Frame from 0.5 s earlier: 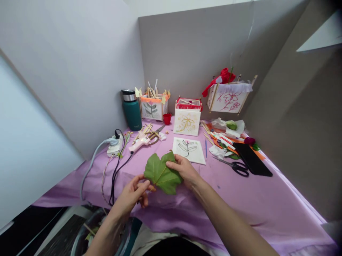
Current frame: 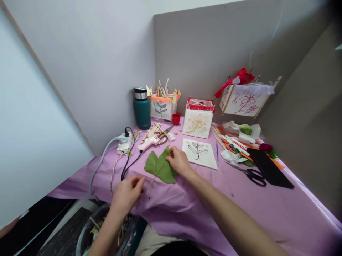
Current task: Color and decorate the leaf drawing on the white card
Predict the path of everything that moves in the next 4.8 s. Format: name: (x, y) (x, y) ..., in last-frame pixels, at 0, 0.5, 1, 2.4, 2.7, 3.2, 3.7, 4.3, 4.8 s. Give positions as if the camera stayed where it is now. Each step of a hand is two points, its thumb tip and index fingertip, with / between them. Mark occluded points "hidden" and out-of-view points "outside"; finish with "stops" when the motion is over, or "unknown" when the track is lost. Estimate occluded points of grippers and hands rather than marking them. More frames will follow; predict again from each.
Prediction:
large green leaf: (160, 166) (159, 157) (157, 156) (155, 154) (155, 155) (162, 162) (155, 160) (172, 162) (175, 166)
left hand: (148, 178)/(147, 184) (169, 177)/(165, 162) (173, 185)/(167, 165) (172, 169)/(172, 155) (172, 171)/(172, 157) (159, 175)/(161, 164) (142, 167)/(147, 161) (159, 158)/(166, 155) (176, 166)/(172, 152)
right hand: (168, 157)/(168, 155) (165, 156)/(166, 145) (156, 162)/(163, 148) (158, 156)/(163, 145) (159, 155)/(164, 145) (159, 159)/(165, 147) (154, 165)/(154, 151) (188, 147)/(182, 145) (182, 164)/(177, 161)

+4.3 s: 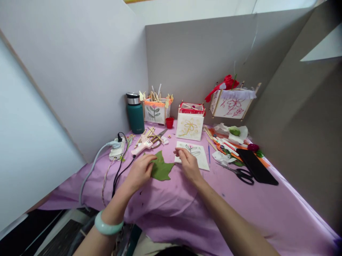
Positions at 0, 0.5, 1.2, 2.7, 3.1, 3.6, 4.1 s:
left hand: (152, 163)/(158, 159) (168, 170)/(165, 157) (167, 164)/(164, 154) (122, 161)/(124, 162) (126, 155)/(126, 157) (118, 162)/(120, 161) (122, 157)/(122, 157)
right hand: (180, 151)/(175, 149) (174, 168)/(169, 165) (171, 170)/(170, 171) (172, 170)/(169, 170) (172, 170)/(169, 170) (145, 174)/(141, 175) (125, 155)/(124, 157)

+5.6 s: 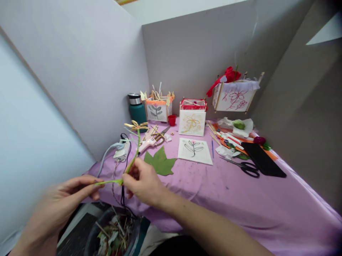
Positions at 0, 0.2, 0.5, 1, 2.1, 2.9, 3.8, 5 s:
green flower stem with thin yellow petals: (135, 154) (141, 159) (145, 160) (146, 158) (142, 155) (144, 157) (142, 157) (141, 153)
left hand: (99, 185)/(100, 184) (105, 182)/(106, 174) (137, 183)/(139, 183) (132, 181)/(133, 189) (130, 182)/(134, 187) (124, 175)/(128, 173) (135, 181)/(133, 179) (139, 175)/(140, 176)
right hand: (122, 179)/(127, 177) (130, 172)/(135, 172) (134, 170)/(137, 172) (134, 169)/(134, 170) (131, 163)/(129, 171) (135, 162)/(141, 173) (132, 162)/(140, 170) (134, 165)/(138, 169)

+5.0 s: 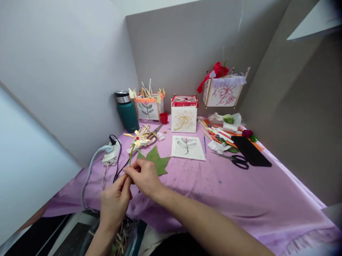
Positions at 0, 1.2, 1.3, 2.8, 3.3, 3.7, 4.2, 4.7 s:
large green leaf: (156, 161) (145, 152) (135, 142) hidden (136, 81) (152, 94) (150, 95) (150, 95)
green flower stem with thin yellow petals: (131, 154) (132, 143) stops
left hand: (130, 178)/(132, 179) (136, 154)/(138, 154) (131, 152)/(133, 156) unknown
right hand: (124, 168)/(129, 172) (167, 145)/(166, 147) (168, 138)/(167, 139) (162, 127)/(163, 128) (171, 146)/(172, 150) unknown

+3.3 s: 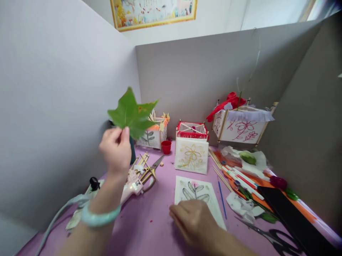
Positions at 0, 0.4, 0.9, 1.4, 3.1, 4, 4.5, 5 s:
large green leaf: (132, 116) (154, 122) (149, 123) stops
white card with yellow flower drawing: (191, 156) (191, 156) (191, 156) (191, 156) hidden (165, 141) (190, 156) (177, 148)
white card with pink cat drawing: hidden hidden hidden hidden (199, 154) (223, 138) (230, 139) (232, 139)
left hand: (128, 131)/(131, 137) (152, 122)/(150, 122) (167, 145)/(165, 147) (179, 171)/(174, 180) unknown

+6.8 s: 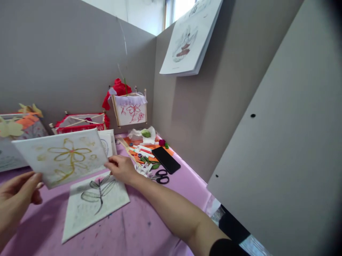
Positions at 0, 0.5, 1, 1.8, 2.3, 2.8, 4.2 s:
white card with yellow flower drawing: (65, 157) (78, 165) (13, 160) (33, 160) (47, 159) (49, 163) (37, 162)
white card with dark circle drawing: (108, 144) (108, 144) (92, 152) (113, 143) (107, 149) (106, 150) (106, 147)
white card with leaf drawing: (96, 201) (96, 201) (96, 201) (96, 201) (96, 201) (96, 201) (83, 177)
right hand: (106, 164)/(107, 167) (105, 170)/(104, 174) (113, 158)/(111, 157) (126, 149)/(128, 150) (125, 153)/(125, 149) (118, 163)/(119, 165) (114, 163)/(113, 162)

